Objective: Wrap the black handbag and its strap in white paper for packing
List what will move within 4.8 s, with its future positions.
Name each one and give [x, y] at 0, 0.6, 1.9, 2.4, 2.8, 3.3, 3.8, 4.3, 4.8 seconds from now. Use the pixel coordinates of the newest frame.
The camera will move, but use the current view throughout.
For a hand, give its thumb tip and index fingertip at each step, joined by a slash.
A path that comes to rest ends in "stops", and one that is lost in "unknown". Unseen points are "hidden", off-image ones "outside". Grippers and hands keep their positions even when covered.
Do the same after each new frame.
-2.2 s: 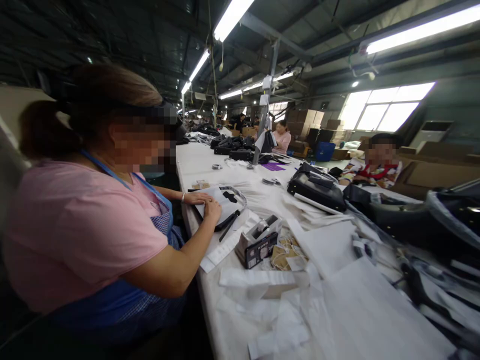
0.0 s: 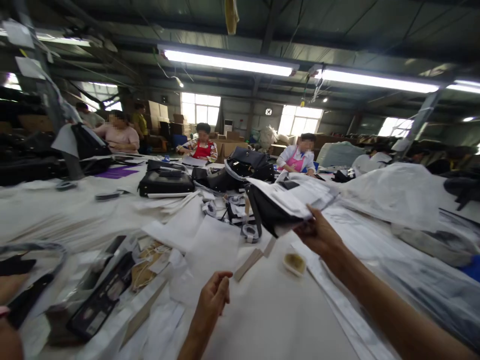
black handbag wrapped in white paper with coiled strap: [281, 205] [261, 200] stops
black handbag with gold clasp: [167, 181] [167, 181] [171, 182] [165, 184] [151, 161] [184, 166] [260, 314] outside outside
left hand: [226, 275]/[231, 276] [234, 284]/[235, 286] [184, 189]/[187, 183] [180, 190]/[179, 192] [151, 151]/[146, 150] [150, 132]/[144, 126] [224, 347]/[219, 309] outside outside
right hand: [304, 204]/[306, 206] [228, 273]/[222, 265] unknown

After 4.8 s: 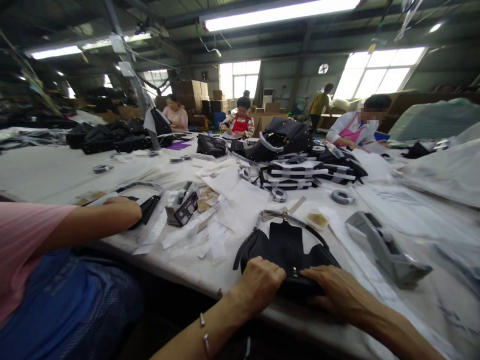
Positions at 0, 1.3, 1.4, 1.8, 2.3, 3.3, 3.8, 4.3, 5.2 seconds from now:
white paper sheet: [223, 183] [223, 179] [223, 177] [273, 195] [306, 255] [299, 252] [296, 253] [291, 261] [295, 264]
left hand: [277, 279]/[278, 281] [234, 205]/[230, 198] [231, 199]/[229, 197] [264, 216]/[269, 213] [296, 279]/[306, 271] [282, 274]/[293, 274] [292, 274]/[291, 271] [290, 256]/[289, 258] [284, 240]/[279, 243]
right hand: [316, 297]/[298, 275] [292, 287]/[286, 266] [292, 286]/[286, 266] [295, 294]/[285, 263] [304, 298]/[298, 286] [296, 269]/[290, 270] [297, 273]/[288, 275] [294, 245]/[287, 245] [289, 242]/[297, 250]

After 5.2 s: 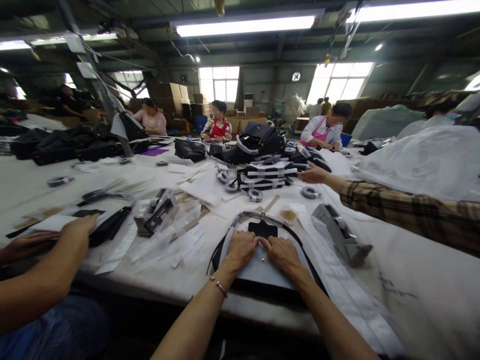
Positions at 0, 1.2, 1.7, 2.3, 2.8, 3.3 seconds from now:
left hand: [258, 238]/[253, 242] [254, 249]/[262, 259] [255, 258]/[268, 261] [267, 291]/[270, 268] [266, 290]/[268, 273] [267, 290]/[266, 274]
right hand: [262, 240]/[270, 247] [266, 241]/[274, 253] [266, 247]/[269, 256] [266, 247]/[268, 256] [264, 265]/[259, 266] [263, 261]/[263, 264]

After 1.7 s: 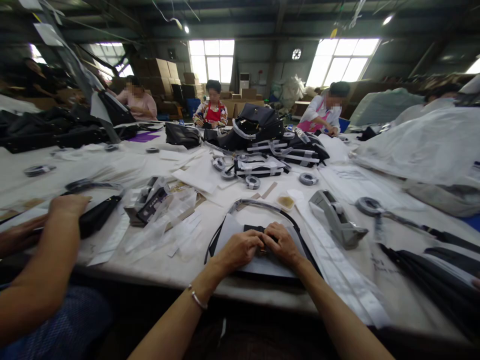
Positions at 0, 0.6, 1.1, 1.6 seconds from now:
left hand: [252, 246]/[265, 249] [264, 277]/[266, 255] [263, 276]/[265, 260] [264, 276]/[263, 261]
right hand: [263, 235]/[266, 243] [263, 235]/[265, 243] [261, 252]/[256, 254] [260, 249]/[259, 251]

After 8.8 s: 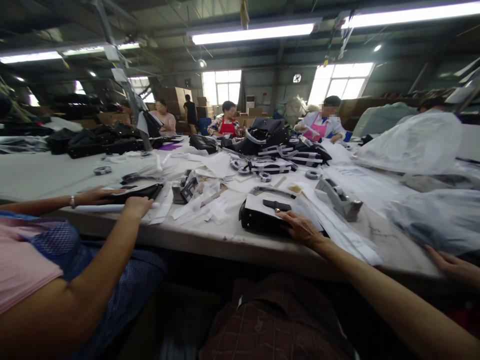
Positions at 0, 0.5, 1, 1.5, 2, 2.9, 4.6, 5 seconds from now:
white foam roll: hidden [254, 259] [258, 223] hidden hidden hidden hidden hidden
translucent white paper strip: hidden hidden hidden hidden hidden hidden [322, 218] [334, 226]
right hand: [283, 224]/[275, 214] [283, 224]/[273, 211] [284, 230]/[272, 210] [290, 226]/[275, 213] [296, 227]/[282, 218] [283, 216]/[272, 208] [326, 212]/[331, 215] [331, 221]/[330, 224]

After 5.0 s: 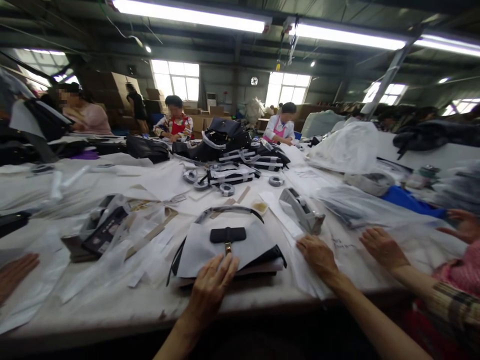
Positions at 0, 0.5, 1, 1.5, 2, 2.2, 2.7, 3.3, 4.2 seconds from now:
translucent white paper strip: [304, 250] [303, 250] [271, 248] [243, 270] [264, 265] [259, 261] [253, 265] [251, 265] hidden
left hand: [225, 276]/[238, 261] [228, 276]/[238, 262] [232, 276]/[242, 261] [232, 276]/[239, 260] [232, 275]/[240, 262] [232, 276]/[241, 262] [231, 276]/[241, 262] [228, 275]/[238, 263] [215, 270]/[226, 257]
right hand: [300, 244]/[299, 247] [301, 239]/[300, 241] [249, 241]/[245, 243] [241, 268]/[240, 274] [269, 228]/[264, 228] [273, 214]/[266, 214] [239, 223]/[240, 228] [243, 217]/[249, 224] unknown

